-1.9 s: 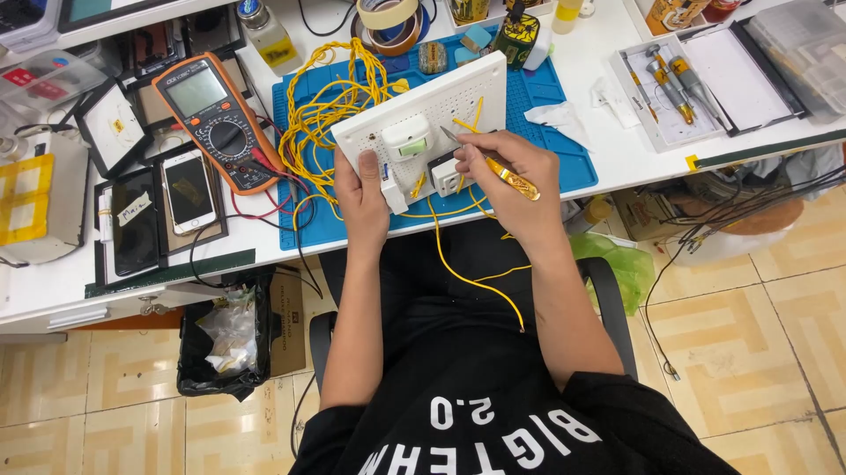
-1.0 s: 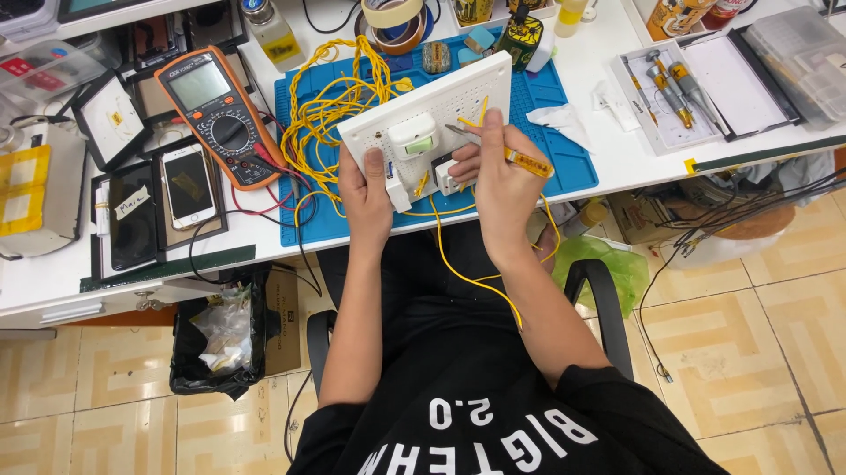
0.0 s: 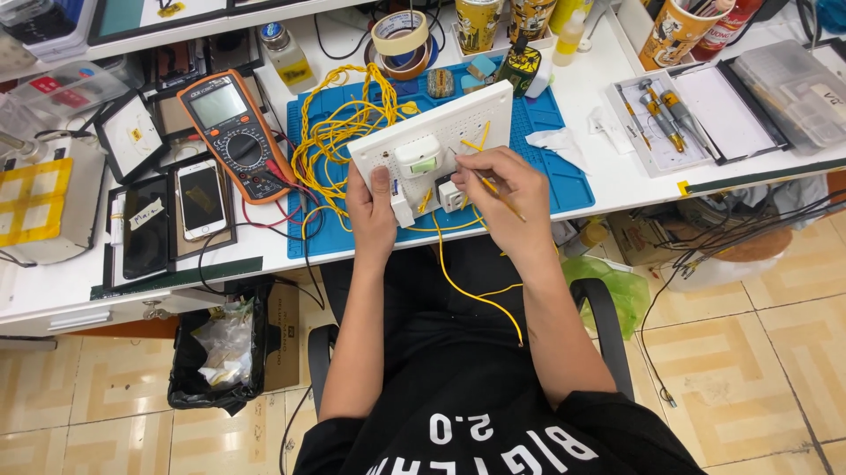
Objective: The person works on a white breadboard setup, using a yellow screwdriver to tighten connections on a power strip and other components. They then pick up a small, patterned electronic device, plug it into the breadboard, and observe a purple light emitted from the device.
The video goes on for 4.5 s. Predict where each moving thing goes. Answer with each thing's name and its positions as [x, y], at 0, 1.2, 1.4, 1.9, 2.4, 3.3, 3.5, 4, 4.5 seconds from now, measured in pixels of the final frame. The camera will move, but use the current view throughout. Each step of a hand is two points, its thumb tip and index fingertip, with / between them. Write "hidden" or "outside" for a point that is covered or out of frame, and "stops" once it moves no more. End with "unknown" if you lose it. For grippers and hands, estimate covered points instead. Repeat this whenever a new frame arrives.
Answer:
yellow-handled screwdriver tool: [488, 186] [503, 174] [504, 173] [505, 173] [503, 180] [505, 160] [512, 159] [508, 169] [501, 173]
right hand: [463, 172]/[456, 162] [474, 161]/[467, 148] [475, 158]/[468, 147] [479, 158]/[471, 146] [479, 159]/[470, 150] [480, 160]/[464, 154] [485, 149]/[472, 145] [481, 153]/[469, 158] [472, 168]/[463, 154]

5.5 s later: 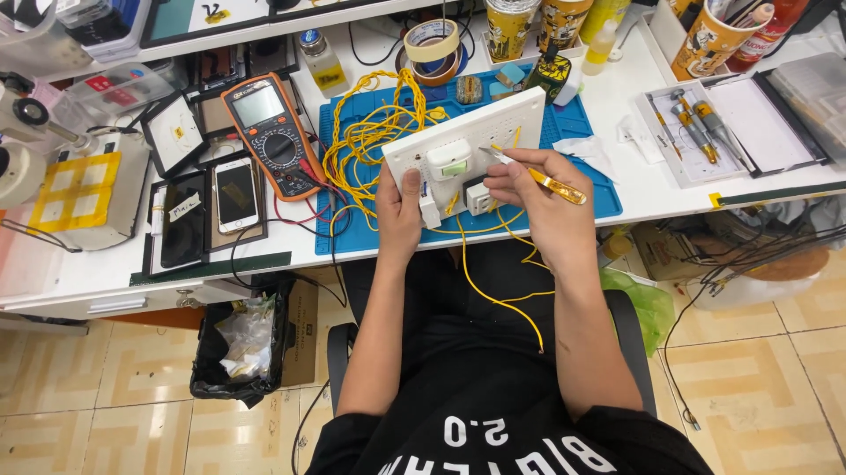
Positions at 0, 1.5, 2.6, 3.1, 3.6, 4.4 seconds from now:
yellow-handled screwdriver tool: [534, 174] [525, 181] [514, 192] [503, 206] [580, 195] [504, 184]
right hand: [514, 166]/[505, 149] [504, 176]/[493, 158] [498, 188]/[482, 167] [506, 219]/[479, 195] [545, 172]/[541, 174] [486, 146]/[494, 149]

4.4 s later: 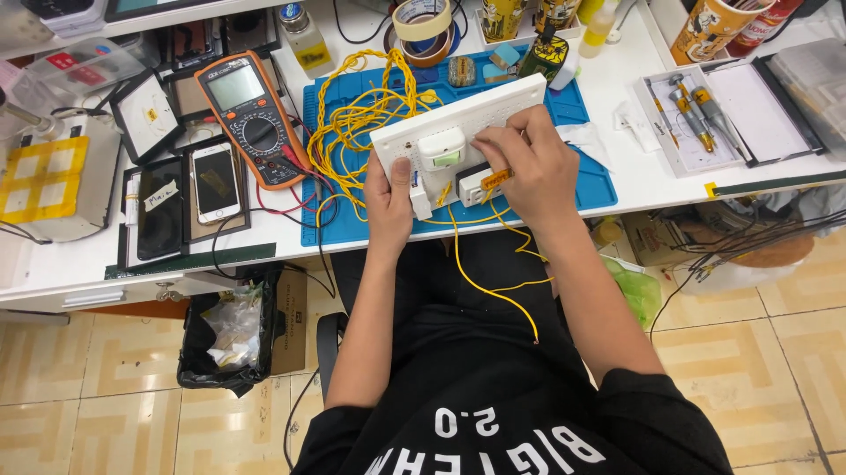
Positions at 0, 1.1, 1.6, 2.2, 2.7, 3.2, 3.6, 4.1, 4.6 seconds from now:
yellow-handled screwdriver tool: [497, 174] [506, 169] [628, 234] [601, 210] [546, 212] [522, 223] [544, 231] [579, 200] [571, 180]
right hand: [479, 134]/[487, 137] [497, 135]/[503, 139] [590, 188]/[616, 203] [649, 182]/[554, 190] [511, 190]/[504, 180] [493, 206]/[482, 197] [516, 202]/[504, 197] [561, 169]/[552, 155] [557, 156]/[546, 142]

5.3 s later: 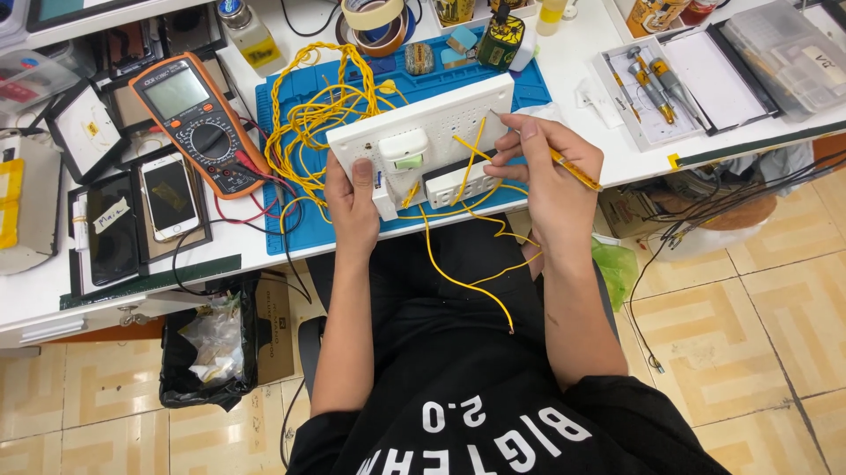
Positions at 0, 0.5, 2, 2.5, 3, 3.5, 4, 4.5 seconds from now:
white perforated board with sockets and wires: [423, 146] [422, 145] [425, 144] [424, 143] [445, 139] [442, 140] [434, 145] [425, 142]
yellow-handled screwdriver tool: [547, 150] [553, 140] [537, 145] [552, 143] [543, 111] [488, 112] [523, 152] [530, 146]
left hand: [358, 161]/[352, 128] [359, 162]/[351, 128] [363, 160]/[354, 125] [362, 157]/[352, 124] [373, 154]/[370, 127] [370, 154]/[366, 122] [366, 150]/[365, 127] [362, 152]/[359, 122]
right hand: [527, 122]/[503, 116] [516, 125]/[508, 112] [504, 130]/[496, 113] [514, 134]/[500, 123] [511, 113]/[505, 100] [520, 137]/[514, 160] [494, 144]/[483, 133] [506, 138]/[500, 118]

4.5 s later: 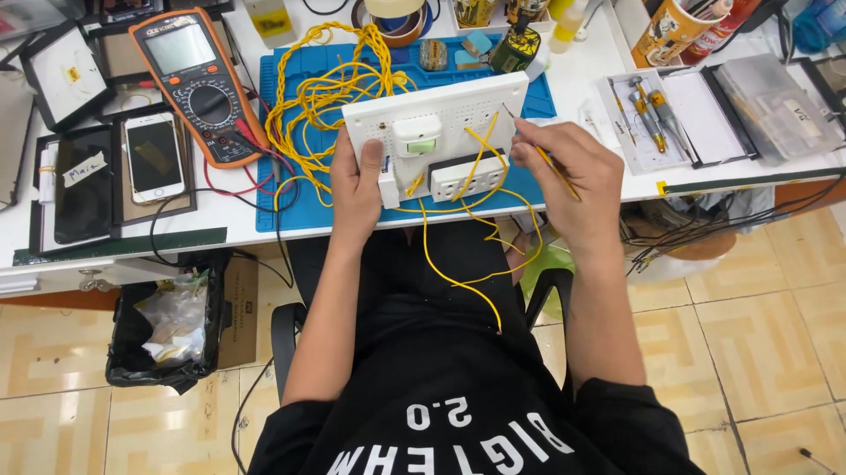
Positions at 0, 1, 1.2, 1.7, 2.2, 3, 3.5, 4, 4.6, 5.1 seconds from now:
white perforated board with sockets and wires: [436, 137] [438, 145] [434, 139] [433, 139] [434, 140] [441, 142] [457, 140] [461, 135] [450, 122] [455, 124]
yellow-handled screwdriver tool: [543, 154] [571, 150] [559, 170] [560, 161] [561, 165] [557, 157] [560, 158] [555, 162] [531, 142] [536, 157]
left hand: [373, 138]/[372, 108] [372, 142]/[370, 113] [370, 141]/[367, 109] [369, 141]/[364, 107] [370, 142]/[368, 109] [373, 141]/[365, 109] [385, 141]/[384, 112] [388, 148]/[395, 144] [396, 154]/[403, 156] [392, 152]/[406, 147]
right hand: [520, 144]/[519, 123] [555, 139]/[546, 128] [545, 153]/[536, 135] [545, 145]/[537, 130] [552, 147]/[541, 136] [546, 136]/[534, 124] [553, 139]/[542, 128] [550, 143]/[548, 134] [523, 151]/[526, 134] [536, 155]/[540, 148]

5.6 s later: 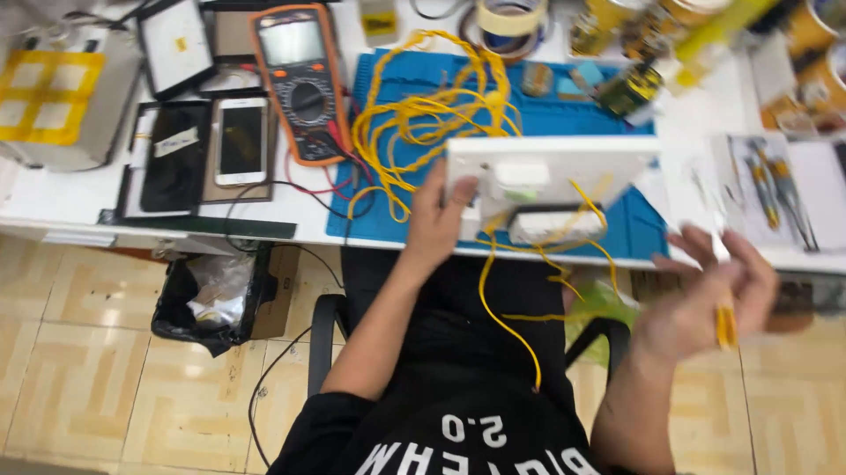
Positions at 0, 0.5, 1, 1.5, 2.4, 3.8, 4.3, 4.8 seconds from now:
white perforated board with sockets and wires: [545, 182] [523, 178] [525, 180] [525, 181] [526, 181] [523, 179] [520, 173] [520, 171]
yellow-handled screwdriver tool: [722, 270] [648, 239] [658, 244] [674, 231] [654, 234] [670, 237] [633, 232] [660, 219]
left hand: [469, 179]/[472, 159] [457, 176]/[451, 136] [457, 175]/[460, 142] stops
right hand: [727, 259]/[733, 238] [651, 215]/[633, 194] [666, 222]/[646, 195] [656, 213]/[644, 189] [639, 228]/[636, 208] [663, 221]/[651, 201] [627, 213]/[620, 193] [659, 195]/[639, 174]

